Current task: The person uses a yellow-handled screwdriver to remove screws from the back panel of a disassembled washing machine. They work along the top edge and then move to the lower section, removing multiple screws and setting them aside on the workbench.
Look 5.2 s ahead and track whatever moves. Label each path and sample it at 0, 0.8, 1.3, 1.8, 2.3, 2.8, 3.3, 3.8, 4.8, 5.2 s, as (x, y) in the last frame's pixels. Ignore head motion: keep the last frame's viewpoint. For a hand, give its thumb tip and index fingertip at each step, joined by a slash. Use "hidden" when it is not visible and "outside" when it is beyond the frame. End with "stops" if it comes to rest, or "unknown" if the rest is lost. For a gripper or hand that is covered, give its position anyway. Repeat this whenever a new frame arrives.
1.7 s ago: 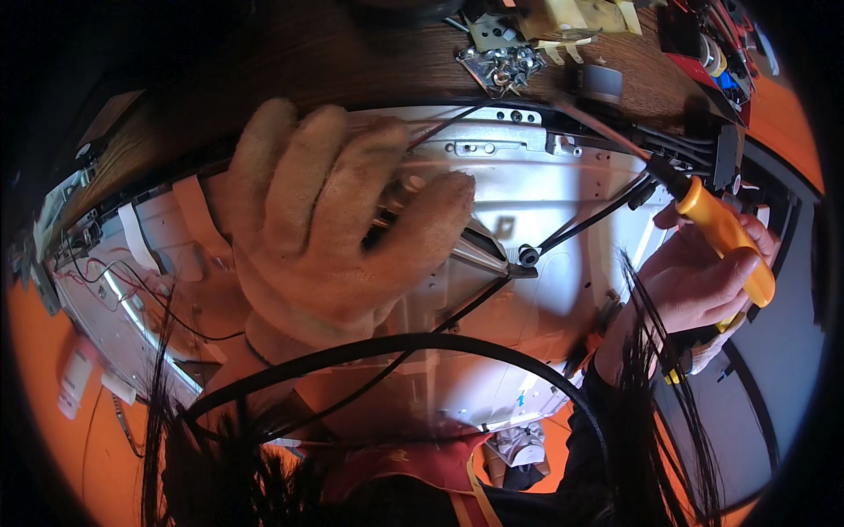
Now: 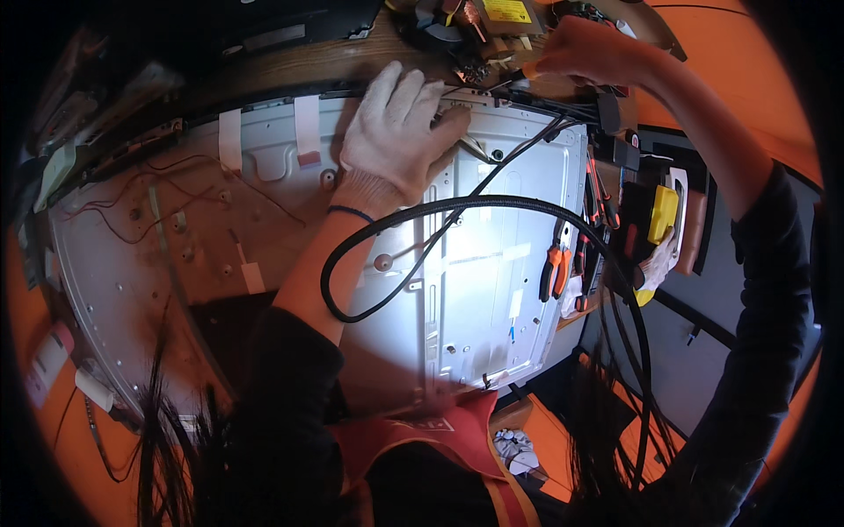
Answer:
yellow-handled screwdriver: (530, 72) (529, 94) (521, 87) (532, 95) (530, 103) (522, 80) (540, 88) (526, 90) (546, 103) (502, 90)
left hand: (443, 146)/(462, 118) (451, 141)/(460, 117) (456, 144)/(460, 112) (459, 140)/(461, 114) (456, 138)/(460, 113) (457, 142)/(466, 112) (454, 148)/(464, 112) (456, 136)/(460, 111) (460, 143)/(467, 111) (461, 151)/(467, 113)
right hand: (540, 70)/(554, 74) (521, 93)/(548, 114) (548, 93)/(552, 84) (531, 97)/(550, 111) (540, 108)/(542, 94) (533, 82)/(529, 74) (534, 86)/(550, 93) (552, 95)/(533, 77) (544, 102)/(534, 82) (536, 100)/(532, 88)

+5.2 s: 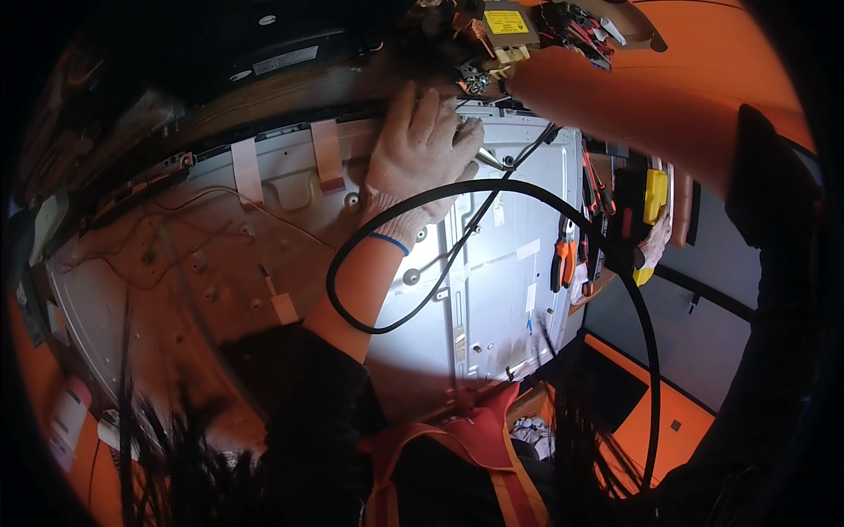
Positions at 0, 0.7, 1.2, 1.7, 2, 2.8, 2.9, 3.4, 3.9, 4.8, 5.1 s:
yellow-handled screwdriver: (501, 97) (529, 93) (539, 102) (550, 104) (556, 111) (550, 113) (549, 113) (550, 113) (546, 112) (532, 88) (534, 90)
right hand: (535, 104)/(530, 93) (536, 94)/(548, 91) (548, 105)/(547, 94) (556, 107)/(547, 99) (563, 116)/(554, 106) (557, 121)/(547, 109) (557, 121)/(546, 109) (558, 119)/(549, 111) (559, 120)/(543, 107) (544, 89)/(535, 80) (549, 93)/(526, 80)

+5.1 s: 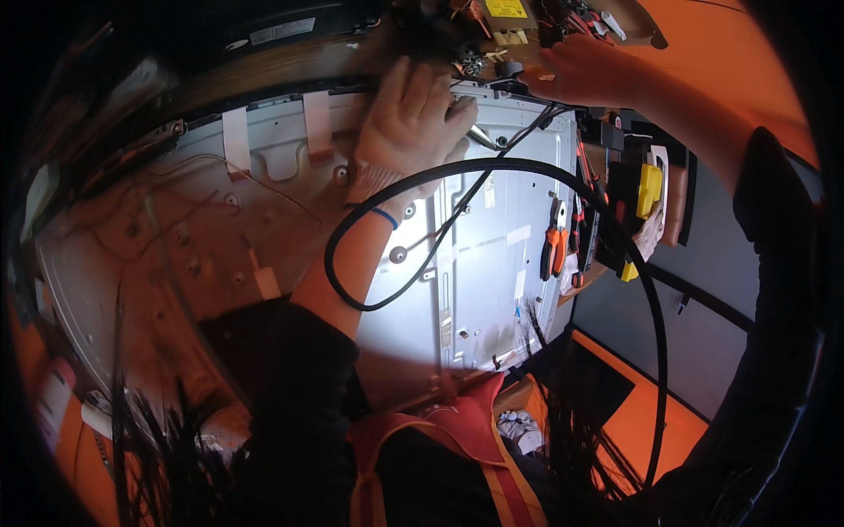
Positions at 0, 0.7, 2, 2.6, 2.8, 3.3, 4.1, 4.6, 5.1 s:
yellow-handled screwdriver: (530, 75) (494, 79) (497, 73) (500, 79) (505, 83) (501, 78) (507, 81) (527, 69) (558, 115)
left hand: (461, 136)/(466, 102) (456, 122)/(466, 105) (462, 109)/(468, 86) (458, 134)/(465, 103) (457, 136)/(465, 103) (460, 135)/(466, 102) (457, 135)/(466, 102) (462, 136)/(472, 104) (450, 140)/(463, 105)
right hand: (546, 79)/(523, 65) (529, 70)/(525, 56) (549, 89)/(563, 96) (525, 82)/(537, 83) (536, 90)/(530, 81) (538, 74)/(531, 66) (538, 78)/(521, 66) (538, 59)/(544, 51) (592, 125)/(591, 124)

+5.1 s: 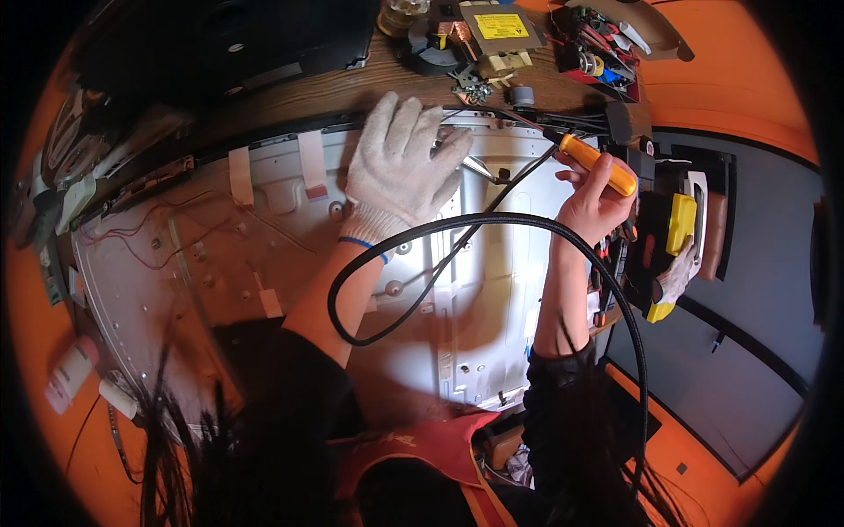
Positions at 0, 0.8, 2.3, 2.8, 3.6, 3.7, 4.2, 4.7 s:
yellow-handled screwdriver: (567, 144) (543, 114) (531, 92) (534, 100) (535, 97) (528, 87) stops
left hand: (453, 173)/(463, 137) (442, 165)/(459, 137) (444, 151)/(461, 136) (445, 144)/(460, 134) stops
right hand: (603, 154)/(605, 152) (562, 105)/(574, 111) (562, 71)/(593, 49) (554, 79)/(604, 72) (544, 67)/(598, 55) (544, 65)/(595, 43) (549, 65)/(597, 52) (560, 67)/(591, 37)

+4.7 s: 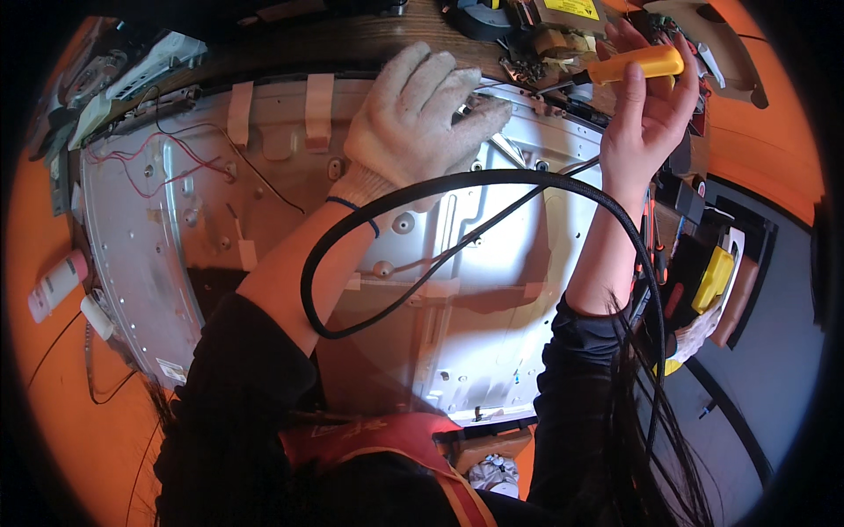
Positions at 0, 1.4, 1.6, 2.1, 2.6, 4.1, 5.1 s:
yellow-handled screwdriver: (596, 74) (583, 69) (608, 79) (708, 123) (522, 76) (571, 129) (501, 49)
left hand: (477, 115)/(496, 110) (476, 115)/(496, 110) (474, 115)/(498, 110) (476, 113)/(497, 112) (474, 119)/(496, 112) (481, 119)/(496, 112) (499, 171)/(525, 144)
right hand: (631, 59)/(671, 36) (609, 58)/(654, 36) (631, 66)/(683, 49) (735, 125)/(772, 134) (526, 88)/(525, 79) (556, 123)/(561, 111) (539, 3)/(525, 21)

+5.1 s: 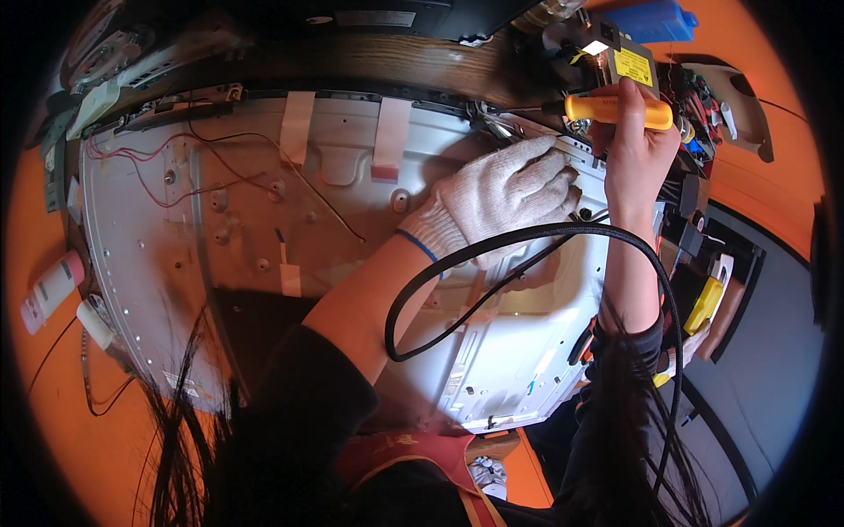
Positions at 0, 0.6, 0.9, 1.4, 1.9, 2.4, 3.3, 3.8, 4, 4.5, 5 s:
yellow-handled screwdriver: (575, 108) (550, 113) (570, 99) (547, 98) (565, 95) (556, 75) (561, 99) (564, 102) (556, 106) (553, 92) (553, 97)
left hand: (546, 213)/(572, 191) (530, 212)/(560, 191) (531, 205)/(551, 173) (540, 216)/(570, 179) (540, 207)/(571, 183) (548, 195)/(575, 182) (552, 206)/(578, 185) stops
right hand: (621, 76)/(599, 85) (550, 91)/(555, 96) (550, 68)/(614, 61) (571, 77)/(591, 60) (604, 99)/(600, 73) (564, 66)/(590, 79) (595, 108)/(573, 95) (567, 101)/(582, 99) (583, 116)/(566, 87) (565, 104)/(577, 87) (588, 103)/(570, 85)

